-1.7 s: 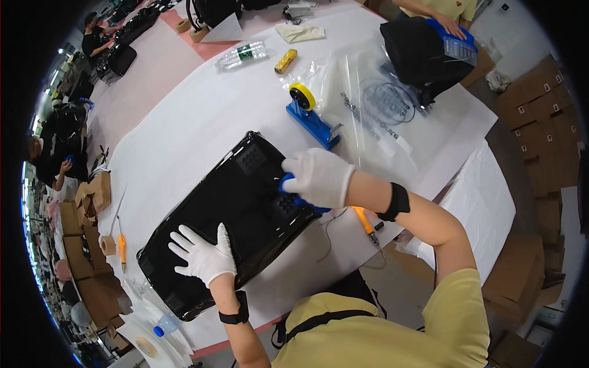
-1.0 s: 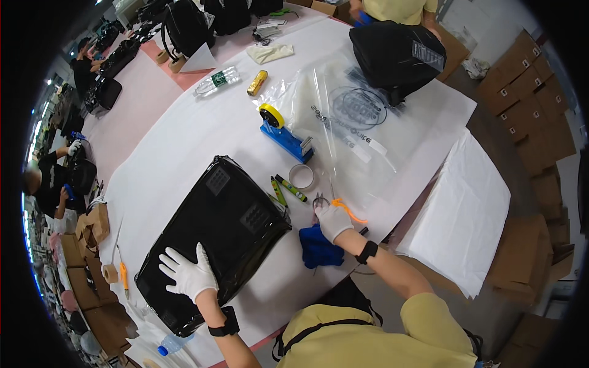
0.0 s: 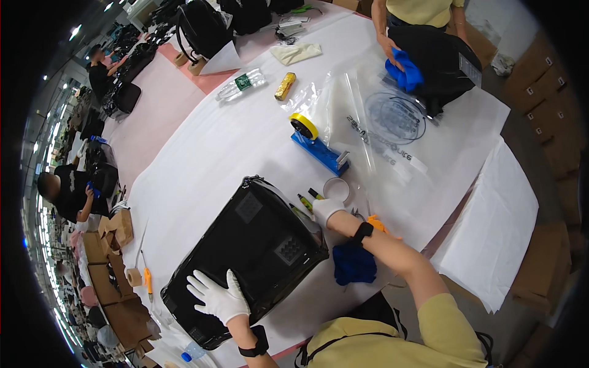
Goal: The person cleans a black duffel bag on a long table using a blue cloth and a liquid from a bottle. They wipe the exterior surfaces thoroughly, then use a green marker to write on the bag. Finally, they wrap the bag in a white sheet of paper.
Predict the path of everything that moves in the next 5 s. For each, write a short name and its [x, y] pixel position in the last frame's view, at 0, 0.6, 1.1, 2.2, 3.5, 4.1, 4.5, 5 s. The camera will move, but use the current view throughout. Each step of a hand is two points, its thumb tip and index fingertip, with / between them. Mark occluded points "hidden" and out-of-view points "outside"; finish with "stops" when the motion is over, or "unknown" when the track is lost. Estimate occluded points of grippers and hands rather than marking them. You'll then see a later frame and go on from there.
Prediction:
glossy black duffel bag: [244, 260] [244, 260] [244, 260] [244, 260] [244, 260] [234, 267] [232, 274] [219, 286]
green marker: [306, 204] [265, 173] [259, 184] [278, 197] [293, 177] [325, 235] [259, 257] [172, 300]
left hand: [229, 272]/[194, 274] [234, 274]/[197, 275] [235, 275]/[197, 275] [234, 273]/[197, 274] [235, 275]/[197, 276] [238, 285]/[206, 276] [217, 324]/[204, 317] [228, 325]/[201, 320]
right hand: [315, 216]/[319, 212] [259, 171]/[266, 161] [253, 187]/[258, 174] [263, 194]/[272, 196] [274, 181]/[286, 183] [313, 232]/[317, 233] [244, 264]/[251, 256] [170, 311]/[168, 305]

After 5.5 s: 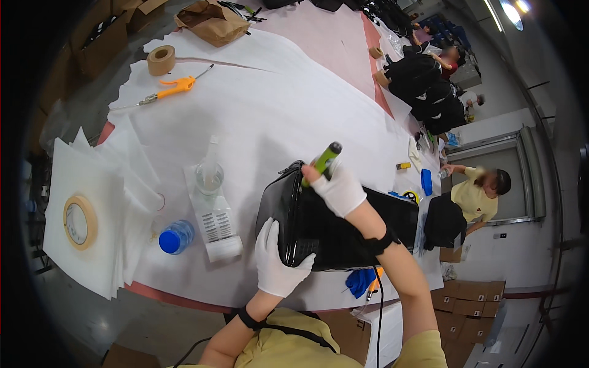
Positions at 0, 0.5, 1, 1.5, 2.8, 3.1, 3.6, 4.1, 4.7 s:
glossy black duffel bag: [337, 223] [328, 215] [330, 216] [333, 207] [336, 225] [343, 225] [343, 215] [346, 214] [348, 215]
blue cleaning cloth: [361, 282] [361, 282] [361, 282] [361, 282] [361, 282] [361, 282] [361, 282] [363, 275] [371, 210]
green marker: [320, 165] [344, 192] [310, 183] [282, 231] [370, 140] [360, 306] [355, 261] hidden hidden
left hand: [307, 257]/[276, 223] [312, 252]/[278, 219] [313, 253]/[279, 219] [314, 252]/[279, 216] [301, 263]/[273, 225] [293, 252]/[267, 218] [279, 226]/[259, 203] [275, 226]/[267, 194] [293, 231]/[286, 202]
right hand: [303, 168]/[309, 172] [317, 202]/[324, 202] [294, 197]/[302, 193] [279, 243]/[286, 237] [353, 138]/[351, 133] [343, 299]/[357, 296] [360, 269]/[367, 260] [369, 276]/[373, 275] [335, 217]/[344, 218]

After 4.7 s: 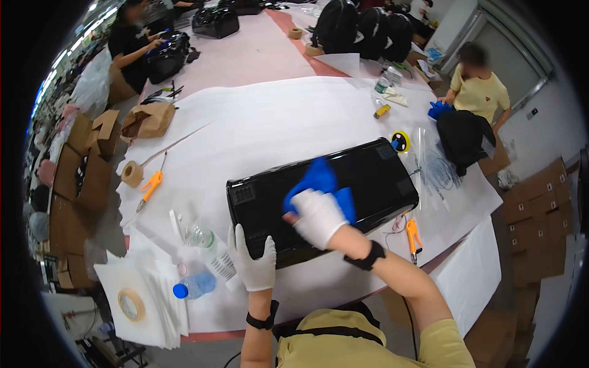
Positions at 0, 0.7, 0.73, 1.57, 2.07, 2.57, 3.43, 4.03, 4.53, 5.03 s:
glossy black duffel bag: [320, 201] [308, 213] [309, 213] [312, 208] [314, 207] [316, 203] [318, 198] [314, 189] [311, 210] [313, 205]
blue cleaning cloth: [319, 189] [278, 175] [296, 172] [267, 175] [278, 172] [288, 173] [383, 173] [402, 175] [406, 174] [356, 292]
left hand: [266, 244]/[240, 226] [276, 257]/[255, 240] [277, 258]/[255, 241] [279, 258]/[260, 244] [277, 257]/[259, 244] [278, 251]/[259, 239] [266, 242]/[250, 229] [252, 254]/[238, 248] [232, 232]/[221, 231] [202, 286]/[183, 297]
right hand: [294, 213]/[307, 209] [290, 198]/[297, 197] [306, 198]/[312, 198] [253, 190]/[262, 190] [268, 189]/[277, 188] [278, 198]/[285, 197] [356, 187]/[360, 186] [405, 170]/[394, 170] [401, 179]/[408, 169] [362, 295]/[354, 284]

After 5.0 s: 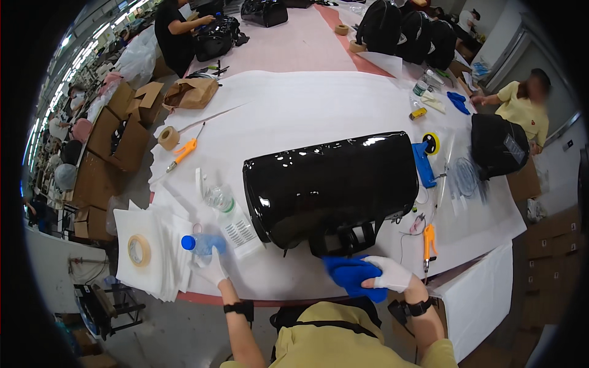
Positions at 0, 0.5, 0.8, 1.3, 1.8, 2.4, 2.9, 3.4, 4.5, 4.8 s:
blue cleaning cloth: [354, 277] [332, 251] [307, 257] [314, 255] [312, 257] [295, 262] [376, 205] [318, 213] [326, 195] [422, 160]
clear plastic bottle with blue cap: [205, 244] [205, 249] [261, 293] [275, 306] [286, 314] [270, 286] [208, 258] stops
left hand: [213, 248]/[192, 256] [222, 251]/[203, 236] [264, 311]/[265, 283] [259, 297]/[286, 305] [267, 300]/[292, 307] [270, 310]/[259, 283] [221, 258]/[200, 255] [250, 273]/[232, 267] [258, 206]/[247, 198] [261, 208]/[247, 203]
right hand: [362, 285]/[357, 272] [341, 258]/[342, 241] [318, 252]/[308, 241] [322, 258]/[310, 244] [325, 257]/[312, 244] [305, 254]/[293, 252] [376, 207]/[384, 202] [280, 212]/[281, 211] [289, 190]/[292, 190] [399, 137]/[400, 141]

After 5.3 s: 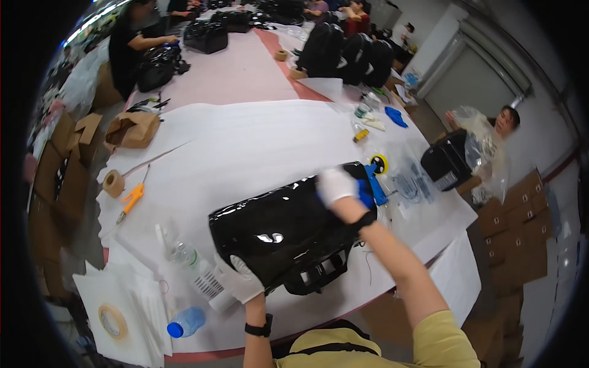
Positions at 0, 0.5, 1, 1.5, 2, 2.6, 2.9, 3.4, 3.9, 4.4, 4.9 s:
glossy black duffel bag: [290, 227] [298, 226] [294, 226] [297, 222] [302, 219] [293, 222] [290, 223] [301, 219] [276, 224] [278, 224] [292, 221]
blue cleaning cloth: [354, 193] [263, 228] [355, 222] [370, 233] [345, 231] [373, 200] [373, 234] [348, 268] [378, 193] [361, 243] [372, 209]
left hand: [235, 257]/[216, 252] [229, 269]/[217, 257] [230, 261]/[216, 252] [228, 245]/[217, 241] [236, 241]/[223, 242] [218, 247]/[195, 248] [208, 251]/[190, 251] [214, 249]/[198, 254] [307, 291]/[290, 275] [306, 284]/[295, 269] [227, 285]/[208, 282]
right hand: [322, 178]/[324, 183] [222, 227]/[221, 223] [345, 201]/[350, 205] [362, 217]/[362, 220] [332, 231]/[334, 232] [347, 192]/[349, 191] [357, 237]/[363, 234] [338, 268]/[342, 268] [366, 180]/[369, 181] [347, 258]/[348, 255] [355, 198]/[362, 197]

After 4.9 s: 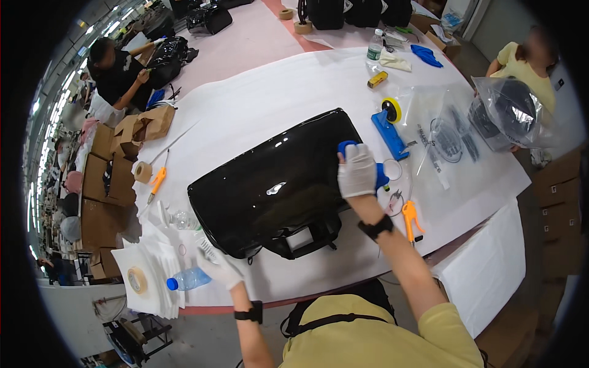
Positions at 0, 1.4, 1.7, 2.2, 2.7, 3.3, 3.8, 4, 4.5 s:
glossy black duffel bag: [273, 186] [275, 190] [281, 195] [283, 187] [280, 184] [342, 145] [281, 133] [274, 125] [283, 150]
blue cleaning cloth: [364, 166] [265, 208] [242, 213] [346, 192] [342, 198] [370, 218] [408, 212] [406, 217] [386, 222]
left hand: [213, 250]/[200, 247] [220, 234]/[219, 227] [226, 238]/[222, 232] [224, 244]/[220, 239] [211, 240]/[206, 237] [288, 250]/[283, 244] [274, 232]/[269, 224] [261, 219]/[256, 210] [215, 161]/[217, 150]
right hand: [340, 154]/[349, 153] [257, 211]/[248, 202] [220, 223]/[215, 214] [337, 201]/[340, 192] [337, 195]/[336, 194] [366, 296]/[365, 289] [401, 292]/[402, 290] [410, 286]/[413, 286] [390, 223]/[387, 216]

